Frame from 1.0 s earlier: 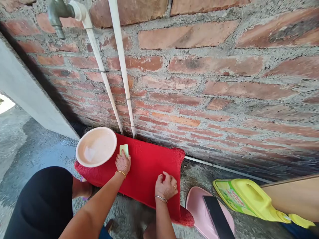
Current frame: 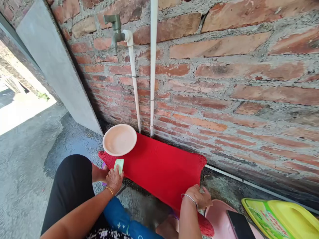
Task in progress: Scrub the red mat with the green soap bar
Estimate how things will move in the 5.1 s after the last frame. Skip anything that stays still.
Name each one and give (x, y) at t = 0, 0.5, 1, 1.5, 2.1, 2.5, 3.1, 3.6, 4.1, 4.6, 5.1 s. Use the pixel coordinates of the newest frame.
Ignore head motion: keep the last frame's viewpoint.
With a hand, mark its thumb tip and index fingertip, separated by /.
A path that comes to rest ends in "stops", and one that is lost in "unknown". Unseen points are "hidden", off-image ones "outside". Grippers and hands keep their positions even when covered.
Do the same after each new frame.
light green soap bar: (119, 167) (128, 171) (136, 173) (141, 176) (145, 184) (129, 163) (145, 168) (142, 167) (143, 164) (140, 165) (137, 165)
left hand: (120, 172)/(116, 166) (127, 179)/(126, 169) (133, 179)/(131, 169) (139, 185)/(138, 172) (144, 193)/(143, 179) (132, 170)/(127, 162) (146, 177)/(143, 165) (143, 175)/(140, 165) (145, 171)/(142, 161) (142, 173)/(139, 163) (138, 172)/(135, 163)
right hand: (195, 178)/(189, 173) (176, 159)/(178, 159) (167, 165)/(169, 166) (160, 170)/(161, 172) (160, 170)/(159, 171) (167, 185)/(175, 174) stops

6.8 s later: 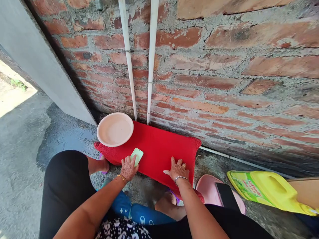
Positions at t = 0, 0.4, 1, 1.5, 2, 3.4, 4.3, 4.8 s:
light green soap bar: (136, 157) (138, 152) (149, 143) (154, 143) (162, 146) (148, 129) (151, 141) (147, 145)
left hand: (137, 163)/(134, 154) (139, 157)/(137, 148) (152, 149)/(148, 141) (156, 149)/(152, 141) (163, 152)/(160, 143) (152, 133)/(146, 127) (154, 147)/(150, 139) (150, 150)/(146, 143)

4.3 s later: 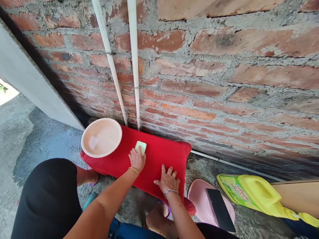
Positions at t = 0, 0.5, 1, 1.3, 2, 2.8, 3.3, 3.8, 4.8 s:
light green soap bar: (141, 148) (136, 153) (127, 144) (147, 152) (152, 168) (130, 164) (140, 171) (138, 167) (140, 167)
left hand: (144, 154)/(139, 146) (139, 159)/(135, 151) (130, 149)/(125, 142) (149, 159)/(144, 150) (153, 175)/(150, 164) (132, 171)/(128, 162) (141, 181)/(137, 169) (141, 175)/(135, 160) (119, 179)/(129, 155)
right hand: (156, 181)/(163, 166) (157, 180)/(163, 165) (157, 179)/(163, 165) (157, 179)/(163, 165) (156, 178)/(163, 165) (156, 179)/(163, 165) (156, 179)/(162, 165) (156, 179)/(163, 165) (134, 172)/(142, 160)

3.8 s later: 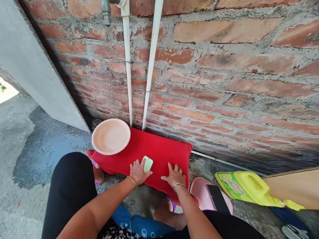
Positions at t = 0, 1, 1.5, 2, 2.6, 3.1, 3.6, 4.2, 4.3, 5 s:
light green soap bar: (147, 164) (148, 164) (144, 165) (168, 177) (166, 178) (177, 182) (186, 183) (181, 176) (166, 168) (161, 163)
left hand: (150, 171)/(143, 159) (128, 176)/(136, 154) stops
right hand: (163, 176)/(168, 163) (142, 169)/(150, 159) (142, 173)/(145, 163) (159, 181)/(167, 172) (161, 184)/(167, 176) (170, 185)/(177, 179) (179, 184)/(187, 181) (175, 177)/(182, 174) (161, 172)/(166, 166) (159, 168)/(162, 161)

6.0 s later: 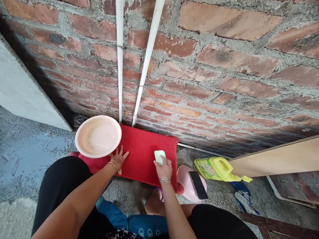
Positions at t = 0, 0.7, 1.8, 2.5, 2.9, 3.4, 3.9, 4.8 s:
light green soap bar: (160, 157) (154, 154) (155, 152) (153, 149) (169, 153) (178, 156) (170, 151) (163, 146)
right hand: (156, 161)/(160, 156) (151, 158)/(154, 153) (152, 156)/(155, 151) (151, 154)/(156, 148) (164, 155)/(169, 153) (171, 156)/(178, 156) (164, 153)/(169, 151) (158, 148)/(162, 145)

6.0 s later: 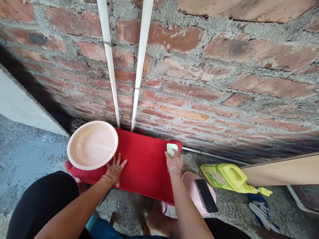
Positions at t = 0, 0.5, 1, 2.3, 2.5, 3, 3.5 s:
light green soap bar: (172, 150) (175, 148) (162, 167) (147, 186) (145, 188) (187, 205) (168, 212)
right hand: (167, 152)/(172, 149) (171, 150)/(174, 147) (156, 170)/(161, 166) unknown

